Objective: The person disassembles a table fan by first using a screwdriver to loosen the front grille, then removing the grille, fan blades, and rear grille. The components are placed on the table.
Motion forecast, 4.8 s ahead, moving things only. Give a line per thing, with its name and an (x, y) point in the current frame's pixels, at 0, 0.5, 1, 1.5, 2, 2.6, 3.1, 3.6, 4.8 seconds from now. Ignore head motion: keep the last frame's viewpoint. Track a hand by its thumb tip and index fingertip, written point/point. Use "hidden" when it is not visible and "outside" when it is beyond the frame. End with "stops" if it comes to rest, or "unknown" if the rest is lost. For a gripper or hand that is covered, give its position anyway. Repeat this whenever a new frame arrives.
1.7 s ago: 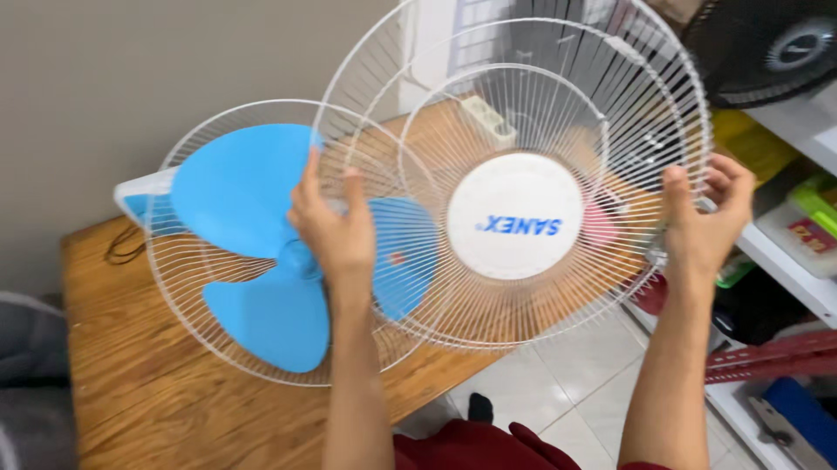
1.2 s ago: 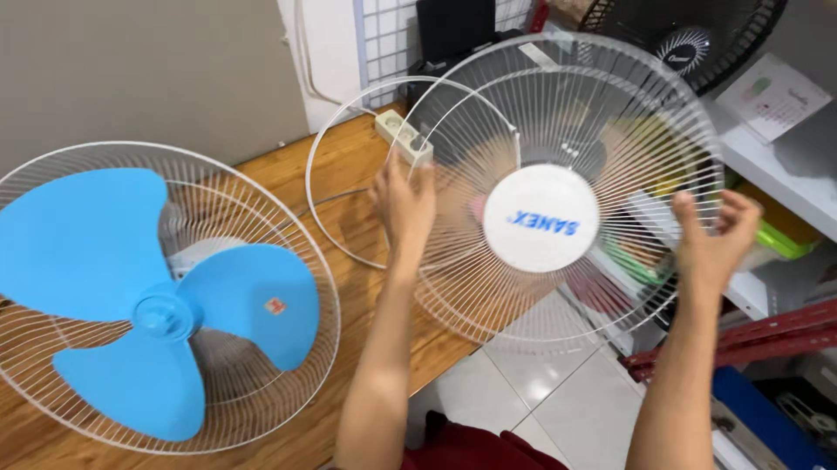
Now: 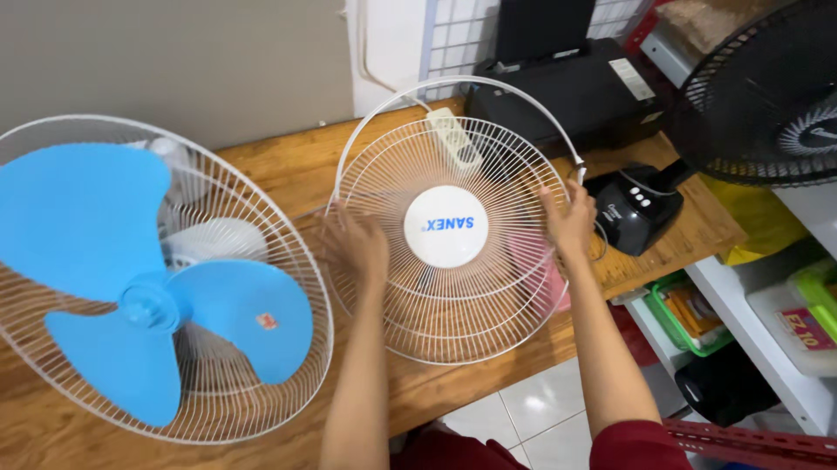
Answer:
blue three-blade fan propeller: (154, 303) (154, 303) (154, 303) (160, 302) (172, 296) (165, 298) (172, 297) (179, 298) (167, 305)
small blue blade cap: (145, 308) (145, 308) (130, 331) (178, 299) (188, 294) (183, 297) (173, 301) (194, 296) (182, 305)
left hand: (369, 215)/(336, 200) (396, 281)/(403, 257) outside (136, 322)/(140, 307) (143, 315)/(155, 302) (136, 315)/(146, 304) (143, 312)/(153, 303) (148, 315)/(158, 304) (126, 320)/(128, 313)
right hand: (540, 190)/(569, 182) (442, 199)/(455, 183) (91, 365)/(114, 334) (132, 324)/(155, 304) (154, 323)/(167, 303) (136, 305)/(165, 303) (147, 335)/(131, 306) (148, 302)/(195, 321) (151, 303)/(183, 330)

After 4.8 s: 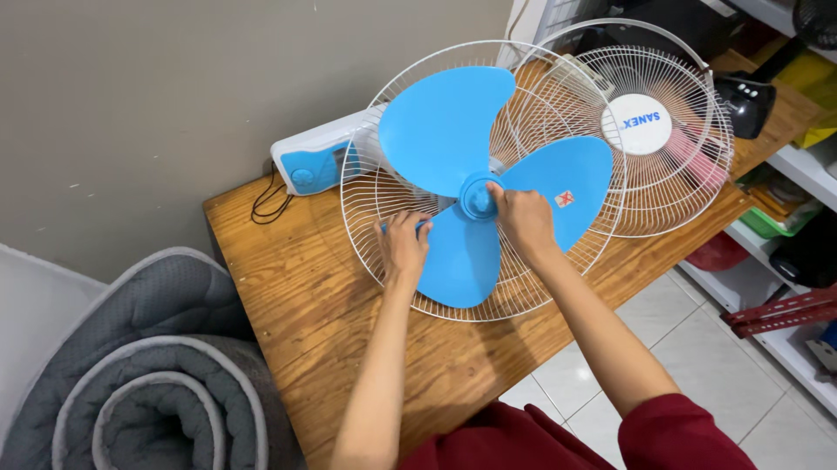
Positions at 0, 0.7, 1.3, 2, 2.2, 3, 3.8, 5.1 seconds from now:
right hand: (487, 187)/(505, 209) (474, 188)/(502, 204) (483, 214)/(468, 202) (488, 224)/(469, 208) (475, 211)/(477, 193) (484, 213)/(471, 195) (490, 220)/(468, 203) (470, 183)/(500, 201)

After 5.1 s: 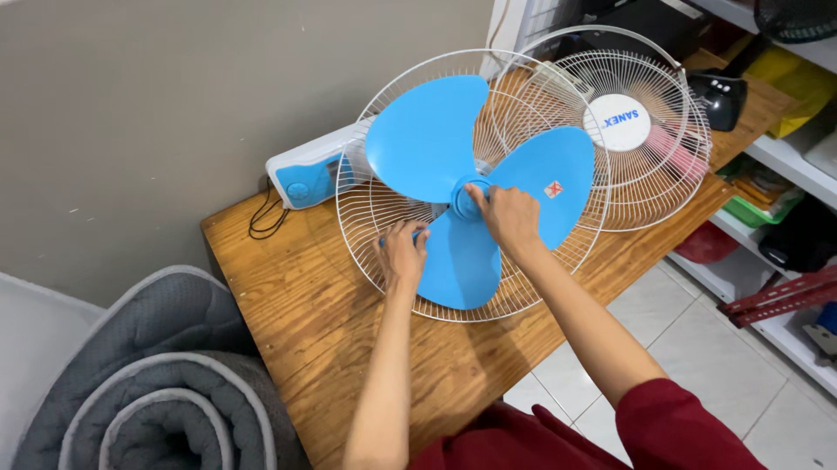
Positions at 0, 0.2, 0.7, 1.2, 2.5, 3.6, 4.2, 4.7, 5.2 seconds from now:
small blue blade cap: (473, 200) (474, 200) (473, 203) (472, 199) (476, 196) (647, 253) (636, 253) stops
left hand: (427, 232)/(425, 227) (428, 233)/(426, 228) (427, 235)/(424, 230) (428, 233)/(425, 229) (427, 233)/(424, 228) (655, 259)/(658, 257) (633, 226)/(639, 215) (453, 219)/(434, 212) (460, 227)/(436, 216)
right hand: (466, 190)/(495, 206) (470, 203)/(497, 200) (465, 206)/(498, 213) (484, 218)/(463, 204) (470, 203)/(494, 197) (641, 263)/(648, 245) (655, 197)/(659, 184) (483, 211)/(487, 165) (467, 218)/(474, 181)

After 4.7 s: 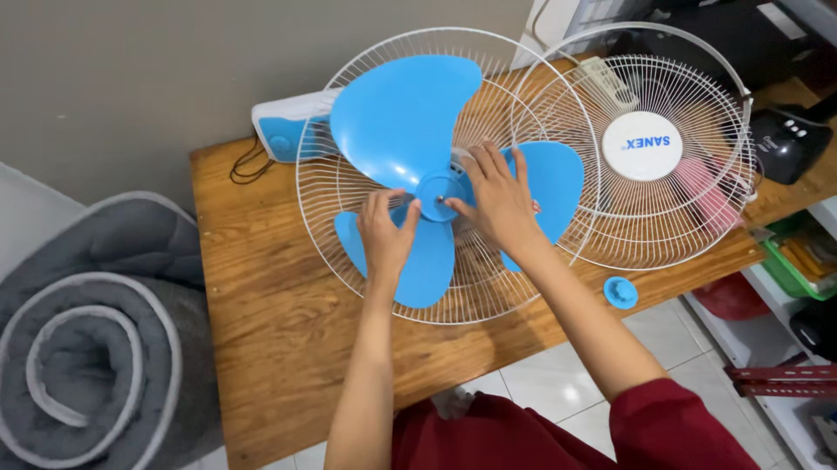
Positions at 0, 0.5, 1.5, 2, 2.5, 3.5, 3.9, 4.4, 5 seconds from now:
blue three-blade fan propeller: (442, 196) (441, 197) (347, 255) (315, 339) (322, 334) (319, 345) stops
white round grille lock nut: hidden hidden (436, 179) (436, 179) (436, 179) (448, 185) stops
left hand: (418, 205)/(401, 193) (428, 215)/(410, 198) (323, 260)/(313, 259) (300, 347)/(282, 359) (305, 339)/(296, 348) (357, 240)/(345, 211) (339, 251)/(335, 219) (343, 252)/(339, 225) (342, 251)/(339, 228)
right hand: (451, 204)/(464, 156) (437, 208)/(456, 171) (348, 263)/(373, 229) (306, 340)/(324, 315) (320, 328)/(328, 311) (426, 201)/(469, 168) (436, 203)/(464, 169) (439, 203)/(456, 167) (443, 211)/(465, 170)

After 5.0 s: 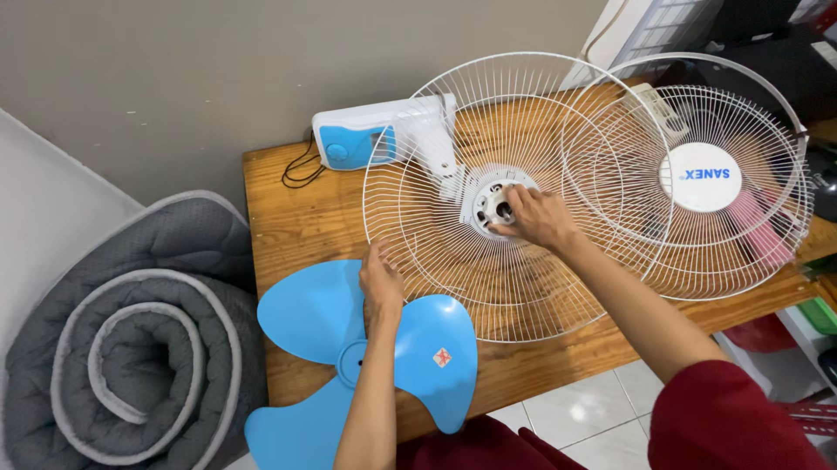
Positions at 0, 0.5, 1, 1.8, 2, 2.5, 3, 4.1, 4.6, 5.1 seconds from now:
right hand: (491, 230)/(515, 190) (485, 223)/(514, 190) (486, 224)/(506, 182) (497, 233)/(510, 175) (477, 221)/(518, 194) (493, 226)/(499, 188) (506, 233)/(484, 190) (505, 237)/(490, 188) (485, 219)/(511, 196) (512, 228)/(485, 194)

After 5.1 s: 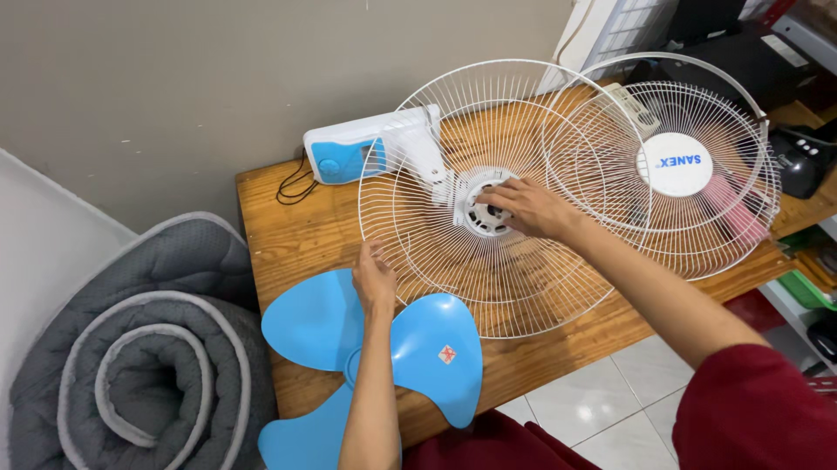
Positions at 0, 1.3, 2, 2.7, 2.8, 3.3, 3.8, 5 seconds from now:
left hand: (377, 263)/(379, 244) (375, 264)/(377, 245) (374, 262)/(376, 245) (372, 264)/(374, 245) (373, 264)/(374, 244) (374, 261)/(375, 242) (379, 249)/(379, 227) (373, 204)/(365, 174)
right hand: (505, 227)/(475, 197) (466, 230)/(499, 192) (488, 241)/(487, 188) (498, 226)/(472, 199) (494, 237)/(481, 194) (490, 230)/(488, 199) (472, 234)/(507, 197) (505, 233)/(479, 209)

